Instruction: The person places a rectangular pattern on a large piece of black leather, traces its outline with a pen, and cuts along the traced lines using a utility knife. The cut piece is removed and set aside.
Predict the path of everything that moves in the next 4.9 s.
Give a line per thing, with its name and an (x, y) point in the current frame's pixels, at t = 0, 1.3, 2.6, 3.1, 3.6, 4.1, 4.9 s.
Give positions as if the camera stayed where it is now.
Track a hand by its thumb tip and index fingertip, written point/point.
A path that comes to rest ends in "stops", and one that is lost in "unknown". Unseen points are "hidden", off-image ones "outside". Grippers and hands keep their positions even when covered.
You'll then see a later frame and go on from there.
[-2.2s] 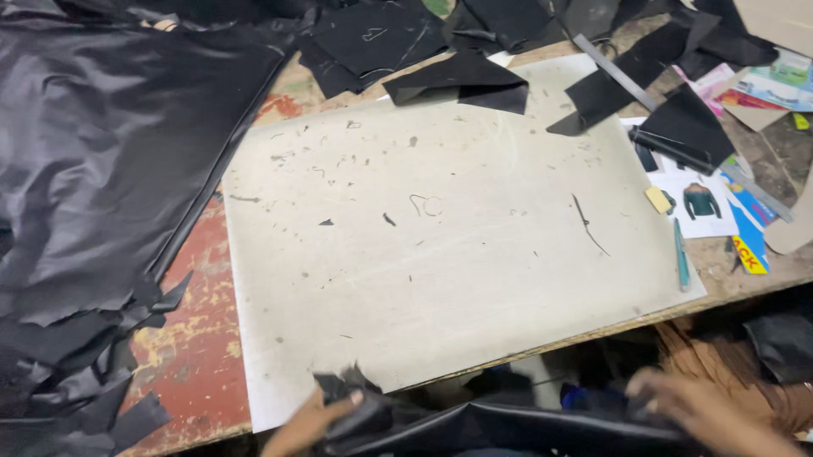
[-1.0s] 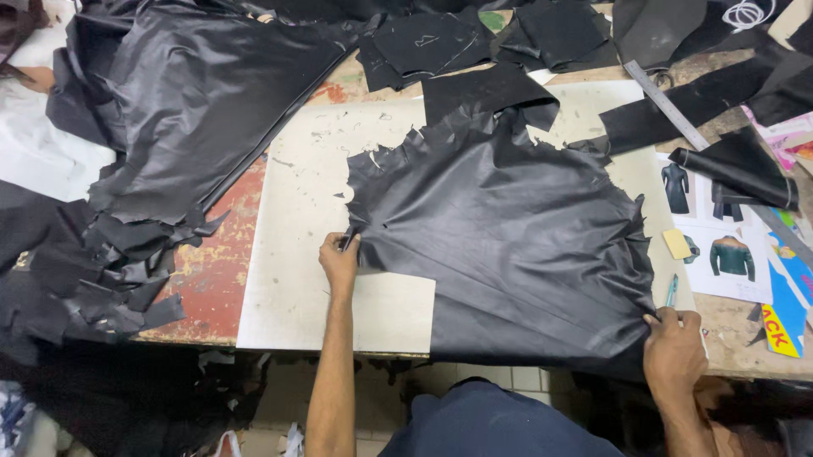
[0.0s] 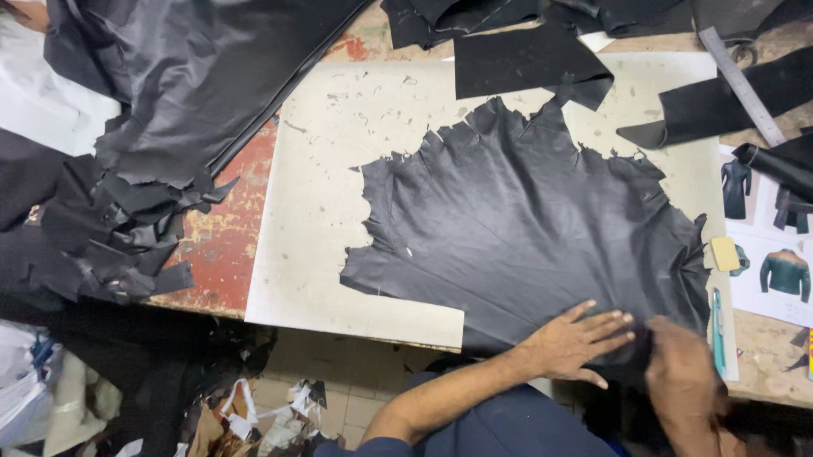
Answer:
rectangular matte black pattern piece: (788, 168) (788, 168) (531, 238) (492, 268) (493, 243) (485, 225) (507, 249)
left hand: (600, 377)/(616, 327) (467, 173)/(469, 141) (407, 261)/(389, 232) (445, 295)/(446, 275) (441, 297)/(440, 278) (423, 291)/(421, 275) (420, 298)/(426, 281)
right hand: (658, 347)/(654, 329) (474, 301)/(461, 257) (536, 306)/(528, 289) (528, 265)/(526, 246) (513, 204)/(521, 176) (463, 221)/(468, 185) (513, 287)/(494, 265)

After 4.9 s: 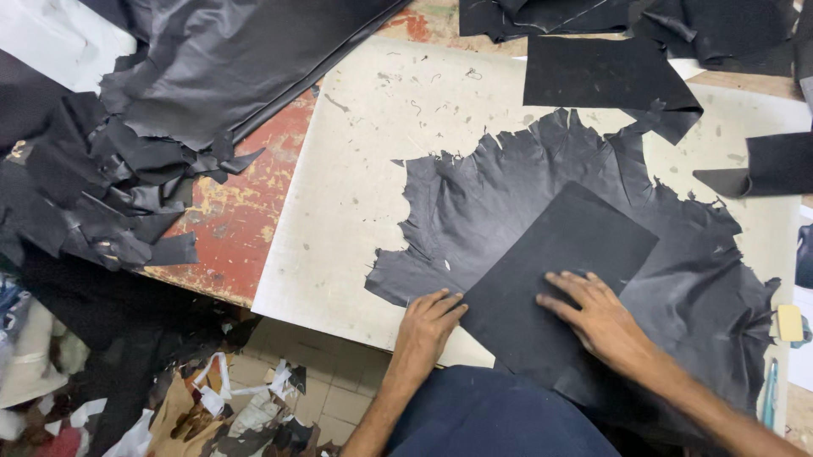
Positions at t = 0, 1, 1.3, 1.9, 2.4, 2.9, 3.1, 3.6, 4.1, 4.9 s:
rectangular matte black pattern piece: (556, 282) (525, 246) (523, 243) (525, 247) (520, 244) (522, 248) (516, 250) (525, 263) (516, 248) (519, 255)
left hand: (457, 323)/(467, 306) (434, 324)/(447, 307) (420, 312)/(430, 294) (438, 301)/(446, 285) (514, 271)/(523, 252) (547, 205)/(551, 177) (535, 171)/(540, 151) (531, 201)/(539, 191) (535, 209)/(539, 188) (549, 218)/(575, 181)
right hand: (557, 325)/(541, 298) (492, 279)/(502, 232) (492, 280)/(502, 232) (488, 282)/(500, 234) (498, 279)/(503, 235) (489, 281)/(505, 241) (490, 279)/(502, 233) (490, 278)/(504, 237) (488, 288)/(501, 254) (489, 283)/(505, 246)

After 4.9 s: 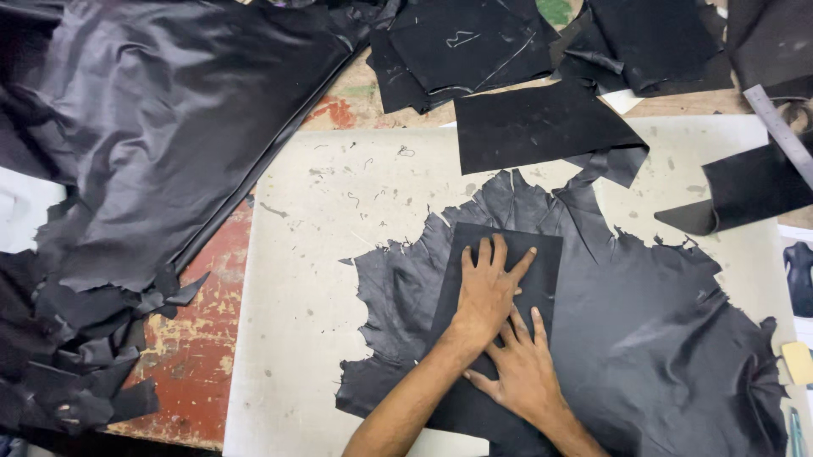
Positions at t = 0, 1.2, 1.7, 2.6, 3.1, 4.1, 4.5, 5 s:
teal utility knife: (798, 434) (798, 434) (798, 434) (798, 434) (792, 423) (569, 271) (558, 327) outside
left hand: (516, 287)/(533, 246) (511, 324)/(541, 246) (522, 269)/(529, 228) (520, 331)/(533, 238) (518, 323)/(536, 237) (519, 334)/(552, 242) stops
right hand: (467, 374)/(476, 326) outside/(523, 455) outside/(521, 453) outside (797, 442)/outside (560, 280)/(569, 246) (550, 329)/(560, 297) outside

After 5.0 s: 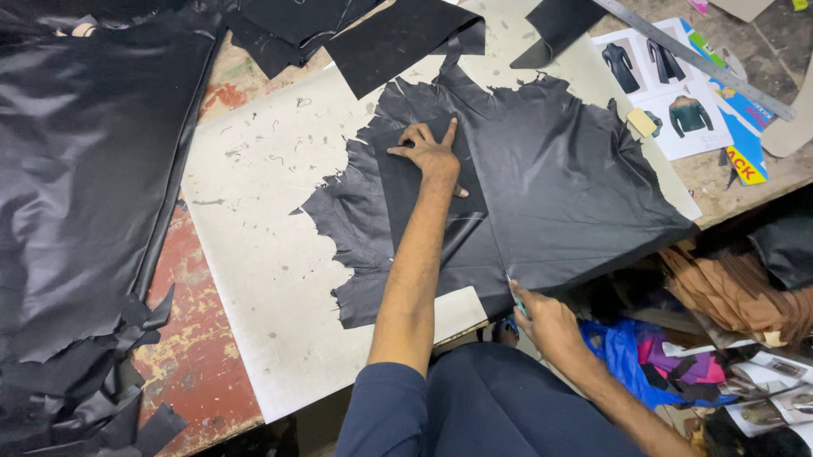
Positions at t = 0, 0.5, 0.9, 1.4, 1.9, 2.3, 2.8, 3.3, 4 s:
teal utility knife: (518, 302) (529, 306) (477, 216) (517, 271) (507, 283) (506, 293) (526, 283) (467, 101) (382, 119)
left hand: (461, 200)/(452, 119) (464, 195)/(446, 113) (465, 195)/(432, 115) (465, 195)/(429, 116) (465, 196)/(437, 126) (465, 198)/(438, 128) (463, 198)/(440, 126) (461, 197)/(440, 123) (462, 197)/(426, 119)
right hand: (516, 308)/(512, 280) (532, 317)/(523, 286) (480, 227)/(470, 196) (533, 281)/(499, 262) (529, 291)/(496, 272) (525, 302)/(493, 284) (530, 289)/(510, 268) (478, 109)/(463, 96) (391, 122)/(374, 118)

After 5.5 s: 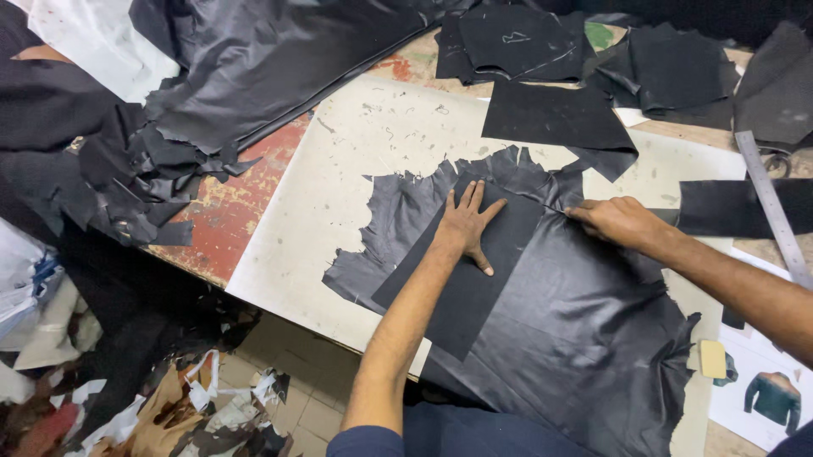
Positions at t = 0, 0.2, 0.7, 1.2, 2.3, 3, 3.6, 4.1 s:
rectangular matte black pattern piece: (464, 264) (464, 264) (464, 264) (464, 264) (434, 249) (443, 284) (432, 277) (463, 277)
teal utility knife: (568, 215) (566, 211) (548, 241) (531, 256) (369, 287) (434, 368) (408, 325) (458, 366)
left hand: (485, 278)/(502, 196) (485, 277)/(502, 196) (487, 279)/(523, 208) (484, 279)/(529, 210) (461, 246)/(476, 204) (471, 249)/(491, 205) (448, 266)/(501, 200) (449, 266)/(504, 208)
right hand: (588, 227)/(568, 212) (578, 223)/(563, 206) (543, 231)/(551, 213) (529, 252)/(541, 231) (358, 285)/(396, 271) (427, 353)/(426, 351) (415, 327)/(432, 321) (454, 353)/(463, 363)

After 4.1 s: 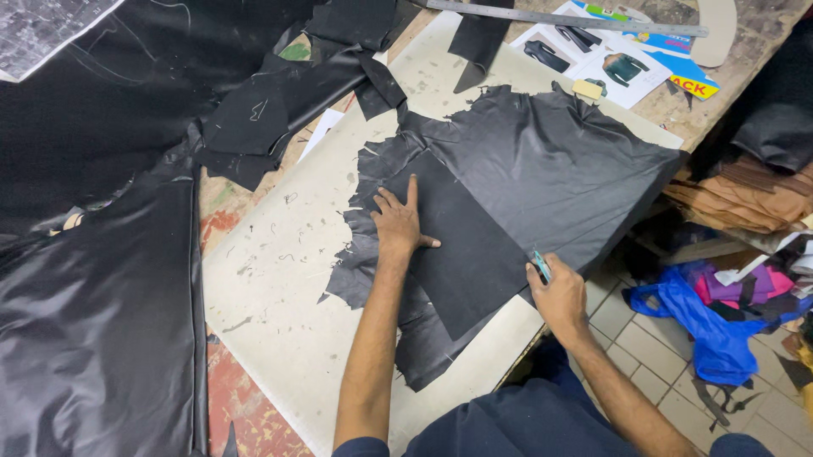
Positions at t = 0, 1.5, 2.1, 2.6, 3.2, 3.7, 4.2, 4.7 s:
teal utility knife: (541, 267) (462, 337) (524, 295) (563, 263) (483, 262) (381, 205) (396, 231) (482, 362)
left hand: (439, 247)/(408, 174) (448, 257)/(418, 182) (449, 261)/(418, 182) (450, 259)/(419, 181) (412, 200)/(410, 188) (397, 180)/(409, 181) (403, 184)/(403, 184) (400, 179)/(391, 184)
right hand: (529, 265)/(539, 262) (481, 335)/(468, 333) (548, 294)/(522, 289) (588, 260)/(566, 257) (487, 269)/(477, 250) (382, 213)/(373, 195) (396, 239)/(388, 222) (477, 368)/(470, 344)

